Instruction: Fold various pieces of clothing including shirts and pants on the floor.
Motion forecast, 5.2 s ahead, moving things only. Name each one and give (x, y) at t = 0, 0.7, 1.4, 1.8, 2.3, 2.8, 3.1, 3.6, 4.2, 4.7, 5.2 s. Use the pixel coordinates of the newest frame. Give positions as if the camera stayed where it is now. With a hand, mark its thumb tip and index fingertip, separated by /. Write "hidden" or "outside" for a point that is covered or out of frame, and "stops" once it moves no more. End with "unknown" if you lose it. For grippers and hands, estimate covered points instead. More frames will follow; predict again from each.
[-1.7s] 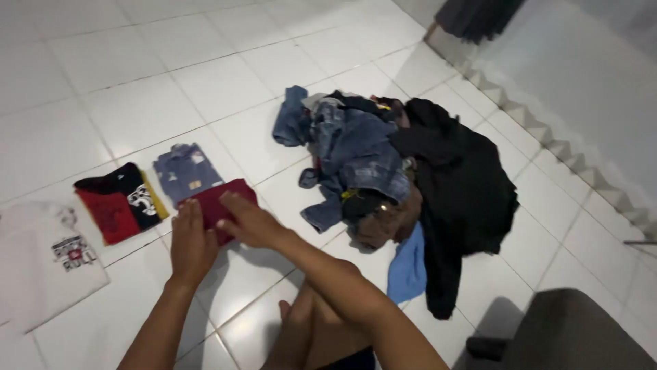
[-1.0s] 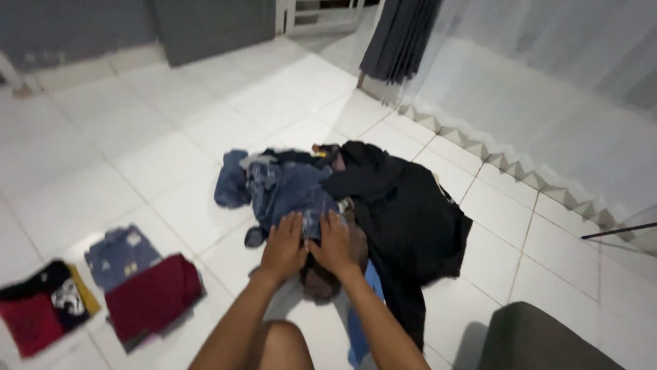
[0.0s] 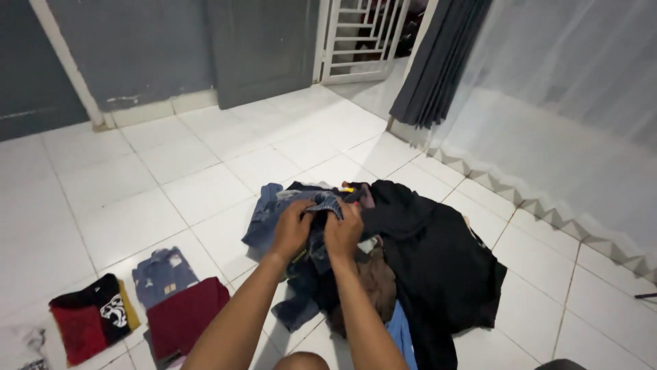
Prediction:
dark blue jeans with yellow drawstring: (318, 234) (334, 195) (105, 225) outside outside outside outside outside outside outside outside
left hand: (309, 212)/(312, 201) (325, 129)/(332, 117) outside outside outside outside outside outside outside outside outside
right hand: (333, 208)/(337, 197) (332, 213)/(352, 193) (168, 168)/(169, 160) outside (71, 353)/(38, 348) (32, 330)/(2, 319) (67, 346)/(36, 330) (108, 319)/(91, 303) (4, 347)/outside outside outside

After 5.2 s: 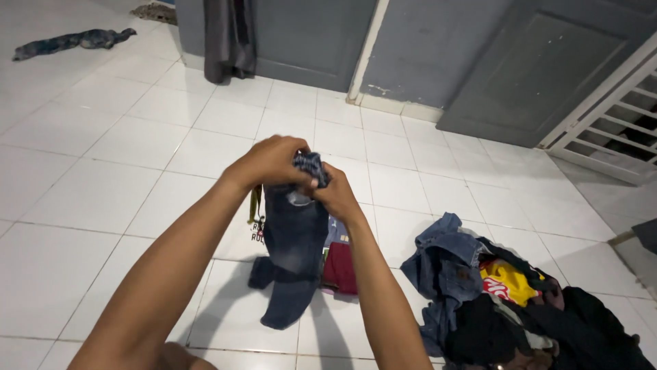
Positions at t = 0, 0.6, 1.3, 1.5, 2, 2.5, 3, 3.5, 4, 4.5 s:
dark blue jeans with yellow drawstring: (294, 242) (288, 191) (218, 272) (208, 283) (197, 291) (213, 287) (219, 293) (208, 295) (211, 294) (215, 300)
left hand: (312, 188)/(304, 159) (297, 105)/(284, 89) (110, 248)/(113, 256) (102, 269)/(98, 279) (257, 301)/(252, 271) (281, 307)/(276, 280) (297, 296)/(297, 281) (247, 293)/(246, 269) (275, 305)/(271, 280) (282, 310)/(264, 291)
right hand: (302, 190)/(304, 171) (299, 265)/(304, 242) (315, 268)/(320, 268) (302, 268)/(304, 266) (297, 288)/(296, 304) (298, 270)/(307, 268) (299, 286)/(301, 265) (262, 296)/(266, 271) (253, 321)/(259, 284) (283, 291)/(285, 293)

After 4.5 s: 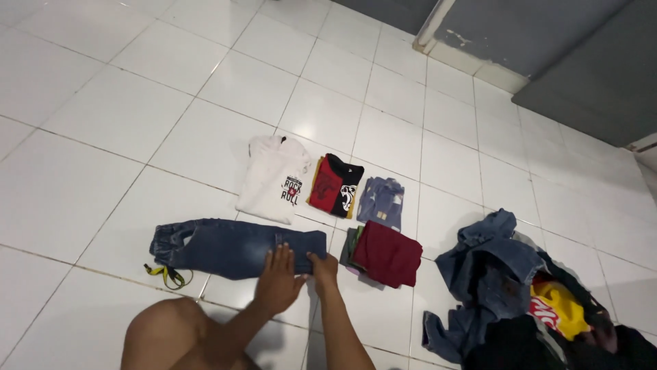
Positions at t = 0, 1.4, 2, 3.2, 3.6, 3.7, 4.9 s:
dark blue jeans with yellow drawstring: (238, 249) (259, 243) (261, 243) (266, 245) (265, 249) (264, 247) (281, 259)
left hand: (306, 276)/(290, 250) (310, 258)/(304, 226) (297, 270)/(292, 243) (260, 238)/(244, 242) (254, 244)/(247, 219) (254, 244)/(253, 221) (313, 254)/(314, 248)
right hand: (309, 253)/(309, 254) (278, 271)/(292, 239) (306, 260)/(323, 254) (237, 277)/(263, 241) (234, 296)/(256, 248) (244, 302)/(255, 249) (319, 259)/(315, 253)

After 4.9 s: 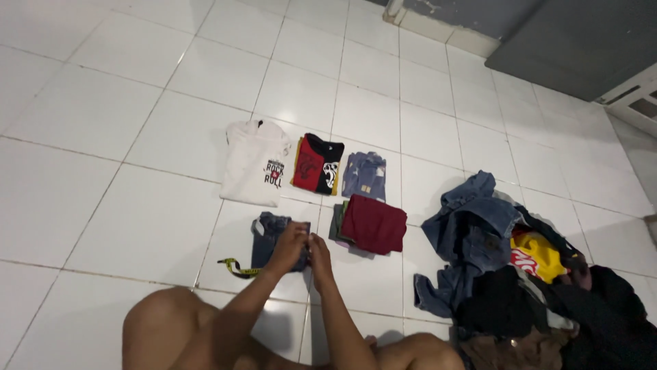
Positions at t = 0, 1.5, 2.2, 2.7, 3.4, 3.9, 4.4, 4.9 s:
dark blue jeans with yellow drawstring: (275, 243) (287, 256) (292, 270) (294, 237) (297, 227) (294, 235) (298, 235) (297, 242)
left hand: (306, 234)/(306, 229) (293, 242)/(291, 229) (301, 247)/(297, 244) (284, 220)/(271, 216) (293, 222)/(296, 207) (291, 229)/(299, 212) (294, 224)/(301, 211) (311, 227)/(305, 209)
right hand: (311, 239)/(308, 234) (297, 248)/(328, 237) (304, 245)/(307, 242) (305, 229)/(327, 216) (329, 234)/(332, 229) (330, 206)/(330, 199) (318, 225)/(308, 223) (311, 223)/(324, 222)

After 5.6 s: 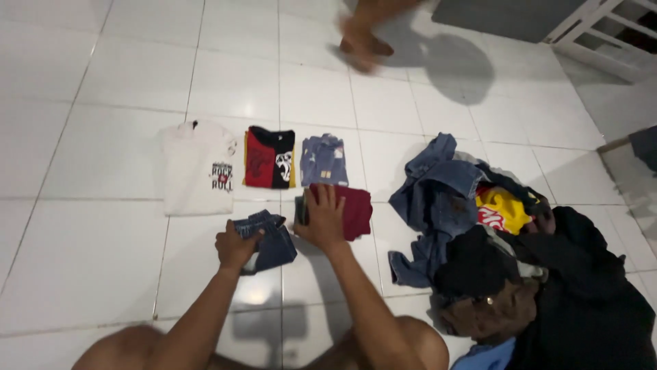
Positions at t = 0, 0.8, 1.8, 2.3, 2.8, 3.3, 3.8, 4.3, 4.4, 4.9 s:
dark blue jeans with yellow drawstring: (267, 242) (309, 215) (324, 215) (306, 222) stops
blue jeans with red drawstring: (436, 197) (436, 197) (436, 197) (461, 203) (484, 199) (409, 194) (273, 198) (220, 189) (218, 187) (204, 209)
folded clothes stack with maroon top: (339, 214) (367, 211) (373, 217) stops
left hand: (264, 233)/(242, 230) (308, 203)/(287, 190) (311, 205)/(296, 196) (380, 231)/(380, 224) (410, 235)/(406, 225) (378, 211)/(396, 229) (222, 166)/(227, 147) (148, 148)/(155, 125) (152, 155)/(150, 117) (107, 208)/(82, 161)
right hand: (291, 222)/(306, 187) (356, 242)/(350, 201) (404, 205)/(416, 193) (462, 215)/(498, 200) (533, 213)/(536, 206) (520, 193)/(488, 169) (367, 212)/(365, 208) (265, 179)/(285, 131) (256, 169)/(264, 150) (261, 200)/(244, 177)

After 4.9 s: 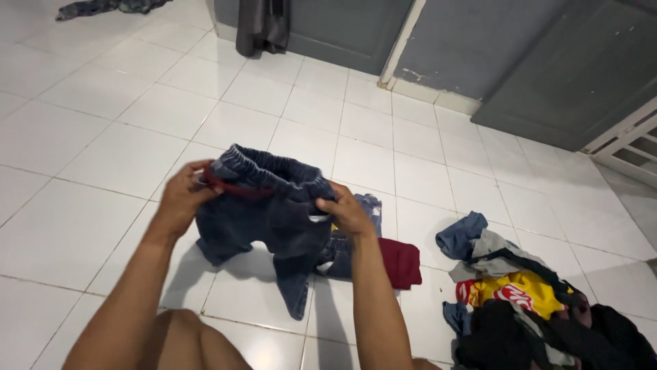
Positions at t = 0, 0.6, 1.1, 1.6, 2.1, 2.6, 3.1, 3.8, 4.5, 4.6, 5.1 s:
blue jeans with red drawstring: (269, 216) (281, 213) (276, 218) (270, 236) (271, 243) (279, 240) (273, 220) (253, 196) (277, 227) (282, 229) (280, 244)
left hand: (219, 191)/(214, 161) (249, 191)/(253, 158) (243, 175)/(255, 166) (246, 206)/(258, 202) (279, 182)/(286, 177) (268, 177)/(273, 178) (287, 171)/(276, 150) (214, 112)/(220, 115) (226, 227)/(231, 227) (229, 236)/(236, 235) (240, 226)/(246, 213)
right hand: (318, 202)/(308, 188) (336, 194)/(323, 170) (317, 202)/(321, 150) (317, 213)/(325, 202) (317, 203)/(321, 196) (303, 183)/(295, 170) (295, 160)/(300, 141) (287, 240)/(280, 218) (287, 206)/(294, 192) (291, 194)/(301, 182) (274, 191)/(282, 190)

